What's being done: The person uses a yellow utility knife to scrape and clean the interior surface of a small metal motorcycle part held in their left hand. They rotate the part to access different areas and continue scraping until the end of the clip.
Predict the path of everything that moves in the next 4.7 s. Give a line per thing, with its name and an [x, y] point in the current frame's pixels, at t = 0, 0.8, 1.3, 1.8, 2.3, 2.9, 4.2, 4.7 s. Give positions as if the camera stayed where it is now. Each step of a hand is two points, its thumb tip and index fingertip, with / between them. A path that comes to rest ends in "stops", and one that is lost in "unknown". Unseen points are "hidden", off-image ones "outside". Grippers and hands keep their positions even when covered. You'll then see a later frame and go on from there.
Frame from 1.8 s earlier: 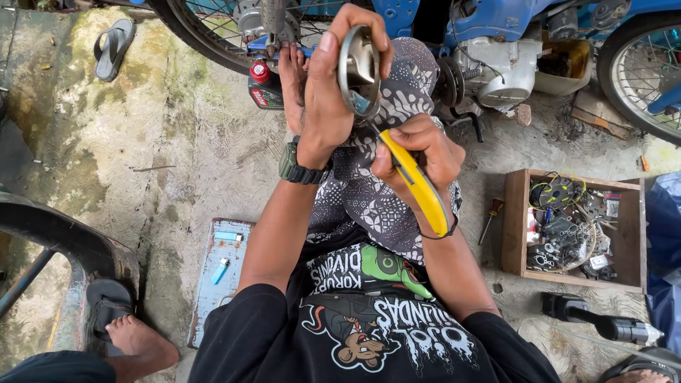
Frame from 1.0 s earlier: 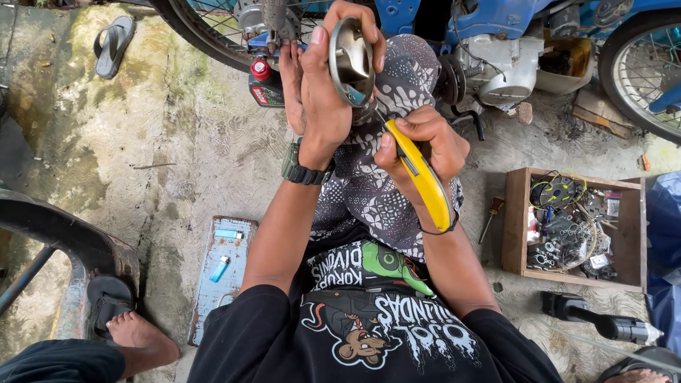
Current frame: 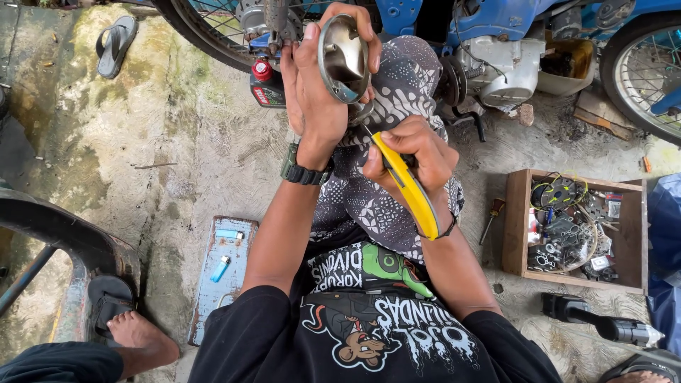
yellow utility knife: [405, 183] [412, 178] [420, 173] [416, 172] [418, 169] [416, 172] [413, 176] [418, 170]
left hand: [310, 31]/[369, 38] [312, 38]/[368, 44] [310, 33]/[367, 40] [297, 26]/[355, 36] [297, 29]/[358, 36] [296, 28]/[353, 36] [295, 31]/[355, 38] [301, 28]/[356, 37]
right hand: [372, 145]/[387, 146] [380, 137]/[394, 137] [380, 135]/[392, 136] [376, 133]/[388, 134] [381, 129]/[394, 129] [379, 132]/[391, 134] [373, 137]/[387, 140] [381, 133]/[394, 131]

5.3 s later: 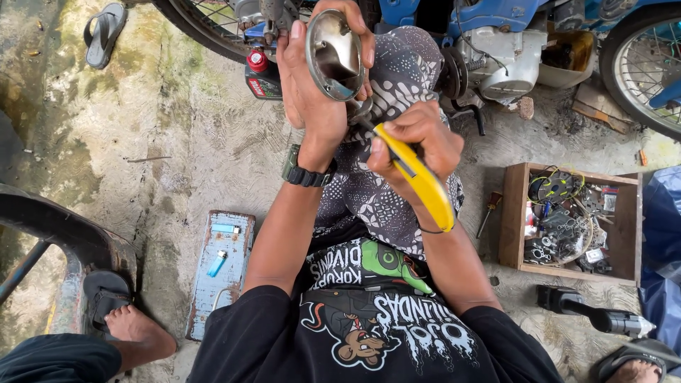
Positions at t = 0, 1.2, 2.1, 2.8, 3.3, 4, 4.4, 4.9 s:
shiny flanged metal motorcycle part: [337, 64] [331, 72] [323, 74] stops
yellow utility knife: [415, 174] [405, 188] [401, 191] [403, 193] [402, 191] [402, 191] [406, 189] [401, 188]
left hand: [298, 22]/[360, 30] [282, 39]/[346, 39] [279, 46]/[337, 46] stops
right hand: [376, 134]/[387, 138] [366, 152]/[376, 145] [365, 154]/[372, 149] [362, 158]/[369, 155] [366, 156]/[374, 155] [363, 154]/[373, 154] [370, 154]/[378, 152] [364, 152]/[374, 153]

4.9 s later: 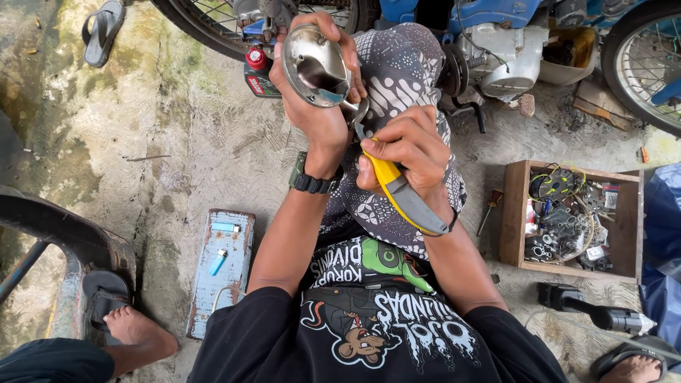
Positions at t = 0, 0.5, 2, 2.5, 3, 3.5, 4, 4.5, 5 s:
yellow utility knife: [400, 187] [399, 188] [422, 165] [426, 168] [423, 173] [420, 176] [421, 174] [417, 179] [415, 181]
right hand: [363, 151]/[373, 152] [359, 151]/[369, 150] [369, 127]/[392, 121] [370, 122]/[392, 131] [371, 118]/[391, 135] [374, 122]/[387, 138] [371, 119]/[391, 134] [372, 123]/[387, 140] [364, 126]/[382, 141]

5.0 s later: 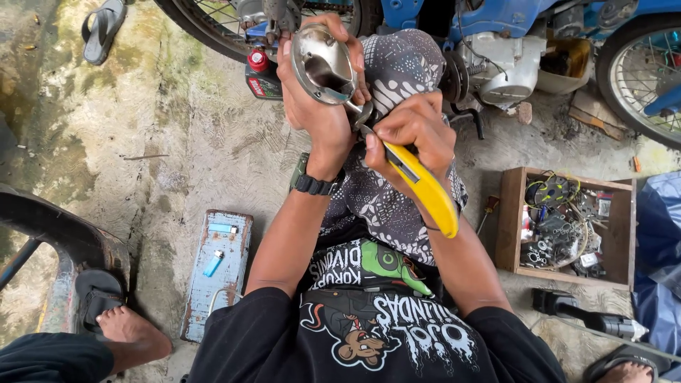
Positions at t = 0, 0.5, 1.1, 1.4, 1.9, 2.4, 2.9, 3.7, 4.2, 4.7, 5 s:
shiny flanged metal motorcycle part: [327, 71] [329, 72] [330, 73] [333, 75] [335, 78] stops
left hand: [286, 39]/[342, 41] [289, 39]/[341, 42] [289, 40]/[345, 41] [293, 45]/[349, 42] [293, 49]/[351, 44] [295, 47]/[354, 45] [295, 48]/[354, 46] [296, 49]/[354, 46] [295, 51]/[353, 48] [291, 49]/[351, 44] [296, 51]/[354, 47]

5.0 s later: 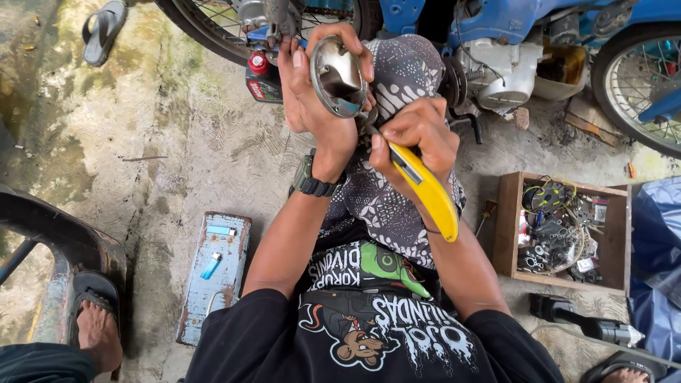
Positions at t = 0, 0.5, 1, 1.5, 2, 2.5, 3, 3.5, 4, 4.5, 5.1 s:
shiny flanged metal motorcycle part: [340, 80] [333, 83] [362, 86] [370, 71] [361, 88] [363, 67] [352, 64] [345, 69] [344, 71] stops
yellow utility knife: [422, 186] [449, 184] [467, 190] [468, 186] [453, 185] [446, 181] [435, 169] [430, 167] [432, 166] [429, 172] [425, 172]
left hand: [300, 52]/[356, 49] [288, 53]/[355, 44] [318, 40]/[386, 46] [324, 19]/[405, 34] [271, 56]/[392, 61] [337, 53]/[376, 46] [337, 43]/[382, 91] [331, 45]/[368, 98] [323, 51]/[359, 56] [322, 54]/[348, 42] [320, 52]/[374, 75]
right hand: [376, 131]/[393, 146] [411, 138]/[424, 136] [425, 141]/[442, 140] [418, 148]/[436, 140] [413, 145]/[430, 140] [410, 136]/[427, 138] [397, 128]/[413, 131] [388, 124]/[404, 130] [391, 120]/[405, 128] [385, 129]/[398, 135] [384, 128]/[398, 137]

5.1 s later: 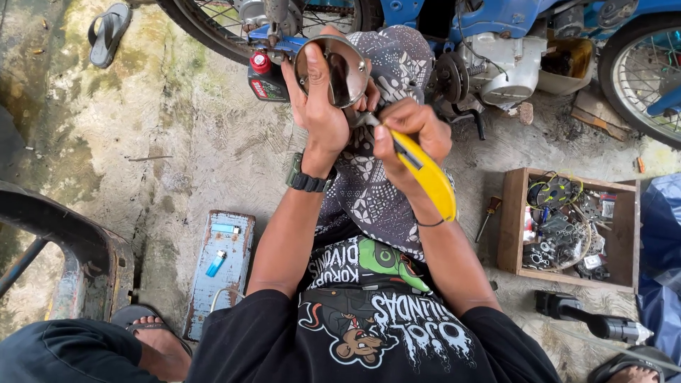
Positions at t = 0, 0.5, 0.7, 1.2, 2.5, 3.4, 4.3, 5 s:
shiny flanged metal motorcycle part: [335, 76] [335, 76] [335, 76] [337, 77] [340, 68] [344, 66] [344, 70] [340, 71]
yellow utility knife: [421, 170] [415, 178] [417, 176] [420, 174] [414, 177] [406, 181] [417, 180] [415, 179]
left hand: [313, 52]/[369, 74] [312, 54]/[310, 33] [312, 54]/[323, 32] [309, 63]/[284, 52] [323, 46]/[355, 75] [337, 49]/[363, 81] [363, 72]/[343, 31] [357, 68]/[345, 41]

